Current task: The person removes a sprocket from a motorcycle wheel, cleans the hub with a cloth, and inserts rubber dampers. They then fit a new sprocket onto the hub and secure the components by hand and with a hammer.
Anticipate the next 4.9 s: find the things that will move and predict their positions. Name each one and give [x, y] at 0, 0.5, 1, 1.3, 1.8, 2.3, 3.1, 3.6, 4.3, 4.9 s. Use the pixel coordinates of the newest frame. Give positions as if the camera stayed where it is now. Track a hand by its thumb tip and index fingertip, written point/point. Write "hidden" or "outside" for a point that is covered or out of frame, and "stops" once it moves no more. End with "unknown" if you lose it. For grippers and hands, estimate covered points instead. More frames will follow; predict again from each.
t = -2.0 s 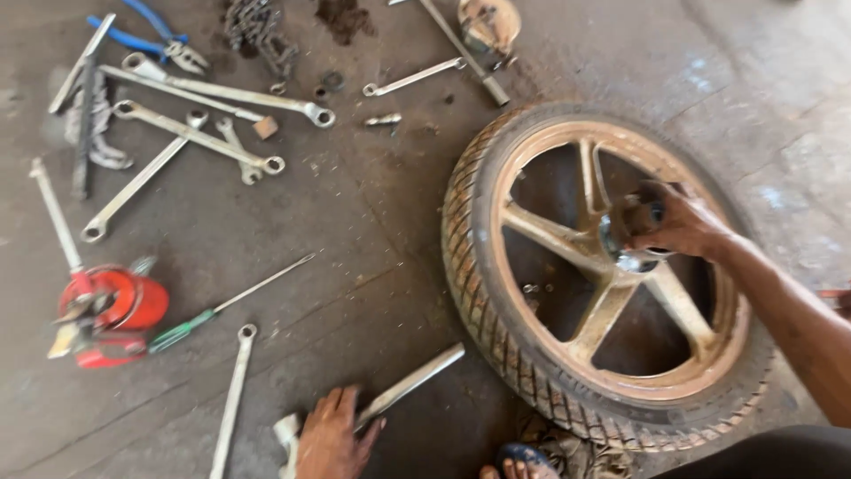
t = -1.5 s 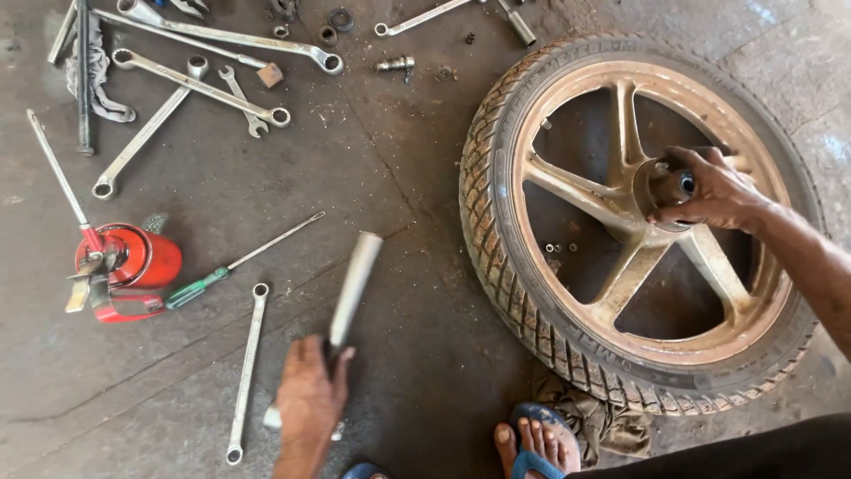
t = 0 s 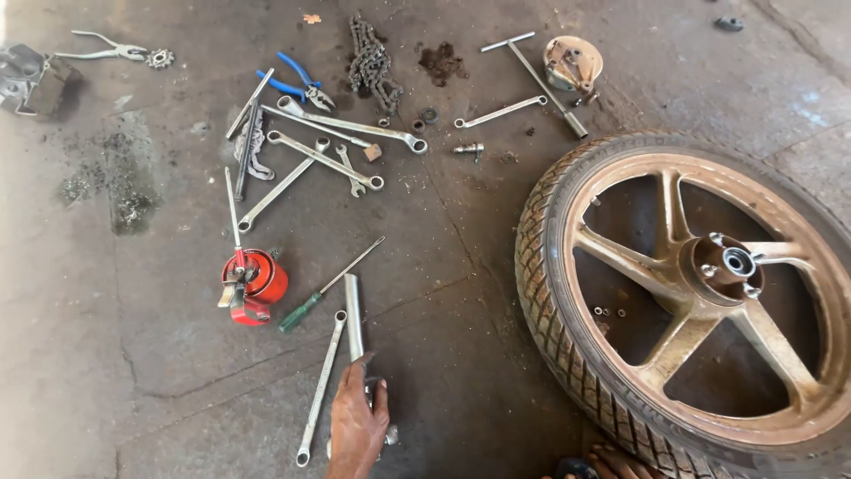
metal hammer: [362, 373] [391, 364] stops
dirty brown cloth: [622, 463] outside [465, 355] [486, 369] [499, 379] [425, 274] [499, 308] [434, 389] stops
left hand: [379, 381]/[369, 351] [402, 379]/[386, 359] [458, 331]/[463, 319] [517, 380]/[477, 323] [498, 399]/[479, 339] [421, 266]/[415, 223] [489, 318]/[458, 275] [396, 398]/[410, 373] [318, 288]/[310, 274] [320, 289]/[324, 279]
right hand: [591, 465]/[586, 442] [613, 475]/[600, 454] [492, 381]/[477, 348] [501, 349]/[485, 357] [506, 371]/[500, 362] [516, 232]/[518, 209] [467, 296]/[462, 296] [510, 339]/[503, 328] [545, 256]/[550, 248] [566, 250]/[560, 233]

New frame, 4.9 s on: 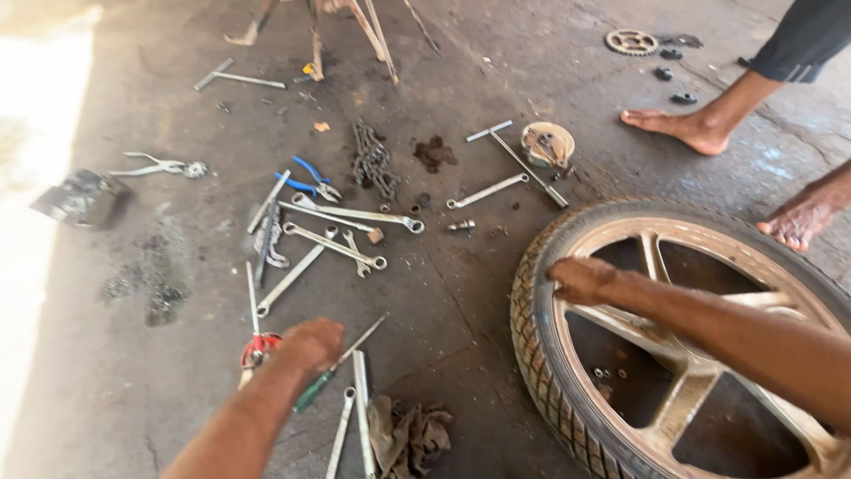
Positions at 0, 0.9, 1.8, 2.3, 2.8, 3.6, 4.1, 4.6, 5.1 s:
dirty brown cloth: [410, 436] [410, 436] [410, 436] [410, 436] [451, 404] [473, 293] [455, 339] [410, 438] [397, 448]
left hand: [330, 349]/[335, 340] [357, 379]/[362, 372] [353, 363]/[359, 357] [394, 400]/[386, 388] [435, 409]/[445, 393] [483, 287]/[436, 269] [473, 355]/[441, 318] [410, 444]/[398, 418] [403, 403]/[403, 394]
right hand: [556, 298]/[548, 282] [525, 338]/[519, 329] [549, 311]/[549, 300] [525, 331]/[523, 321] [491, 360]/[501, 355] [469, 277]/[453, 285] [479, 322]/[471, 316] [522, 344]/[519, 332] [517, 363]/[518, 348]

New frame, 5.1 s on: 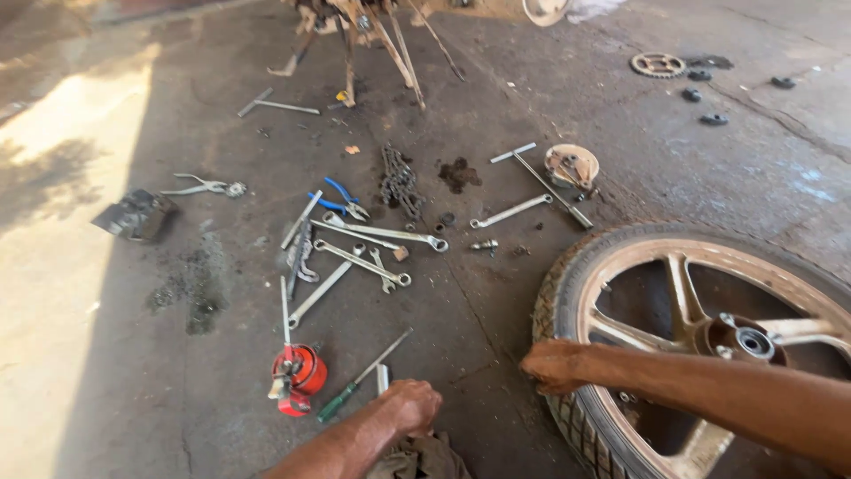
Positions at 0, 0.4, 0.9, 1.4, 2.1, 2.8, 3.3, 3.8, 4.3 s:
left hand: [424, 428]/[424, 419] [422, 419]/[425, 418] [425, 411]/[424, 413] [428, 412]/[425, 410] [426, 414]/[425, 412] [420, 411]/[420, 412] [423, 406]/[420, 413] [416, 413]/[418, 414] [408, 417]/[414, 416]
right hand: [540, 391]/[541, 376] [546, 388]/[544, 375] [554, 343]/[551, 332] [561, 342]/[557, 329] [563, 343]/[563, 333] [565, 345]/[559, 334] [568, 344]/[568, 337] [552, 353]/[551, 340] [548, 349]/[549, 338]

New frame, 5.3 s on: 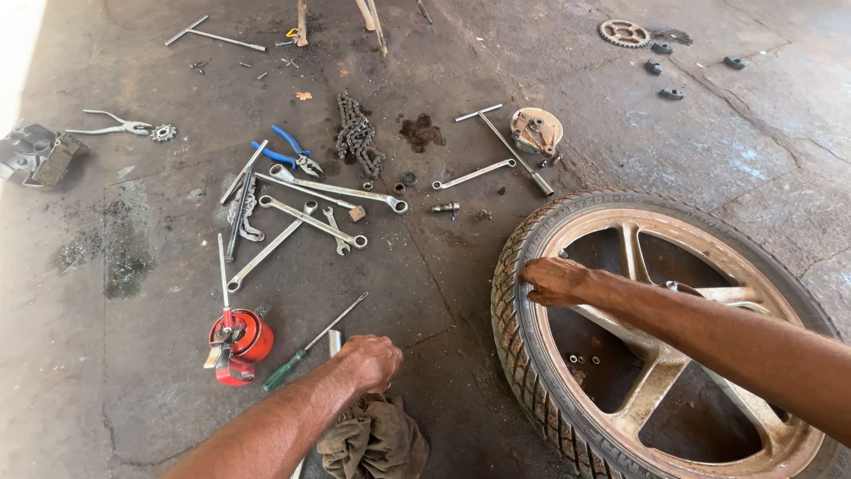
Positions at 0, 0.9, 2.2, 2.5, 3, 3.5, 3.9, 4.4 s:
dirty brown cloth: [372, 439] [372, 439] [360, 365] stops
left hand: [375, 380]/[391, 368] [379, 369]/[387, 362] [363, 367]/[354, 350] [352, 336]/[350, 339] [349, 359]/[353, 363] [384, 347]/[371, 358] [431, 339]/[431, 343] [387, 337]/[400, 319]
right hand: [529, 299]/[525, 287] [527, 301]/[520, 290] [545, 258]/[550, 255] [618, 190]/[615, 184] [556, 294]/[554, 285] [543, 340]/[530, 330] [611, 381]/[619, 371] [554, 373]/[539, 351]

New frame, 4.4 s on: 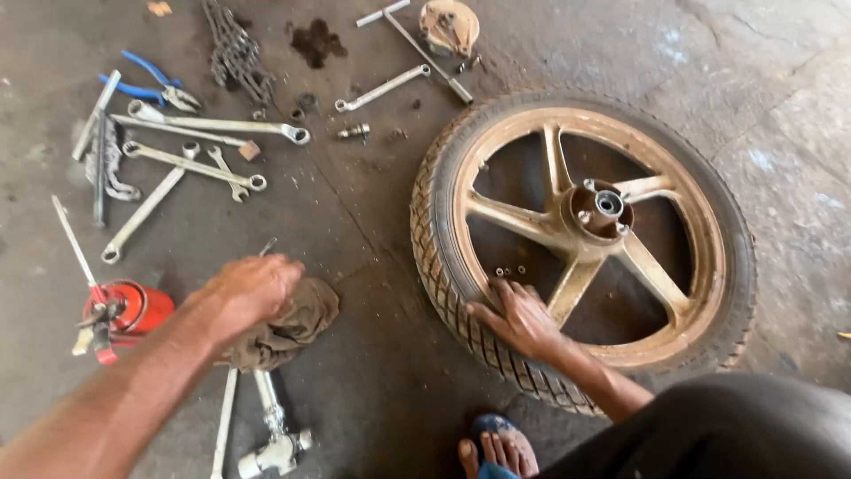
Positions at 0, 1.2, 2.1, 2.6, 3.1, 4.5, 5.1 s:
left hand: [296, 315]/[310, 292] [299, 320]/[302, 313] [309, 314]/[308, 312] [310, 309]/[315, 308] [315, 330]/[319, 304] [312, 325]/[311, 320] [291, 281]/[296, 253]
right hand: [482, 320]/[466, 300] [536, 293]/[533, 291] [530, 272]/[518, 257] [503, 309]/[480, 289] [504, 302]/[474, 288] [501, 263]/[497, 259] [560, 199]/[539, 192]

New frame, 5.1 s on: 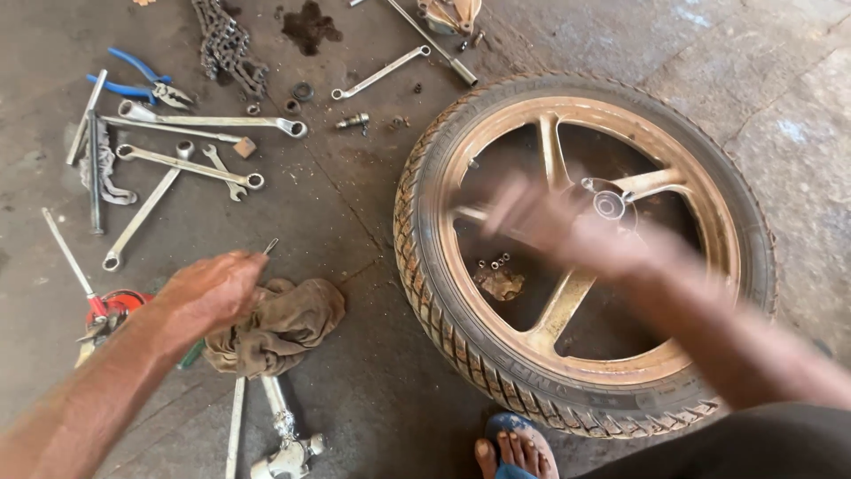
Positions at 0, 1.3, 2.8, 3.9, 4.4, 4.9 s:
left hand: [261, 285]/[267, 254] [456, 237]/[466, 213] [426, 246]/[436, 177] [447, 200]/[447, 186] [468, 223]/[455, 190] [477, 226]/[471, 195]
right hand: [551, 204]/[528, 192] [663, 256]/[650, 232] [667, 270]/[672, 261] [598, 252]/[610, 169] [591, 242]/[619, 163] [587, 242]/[611, 163]

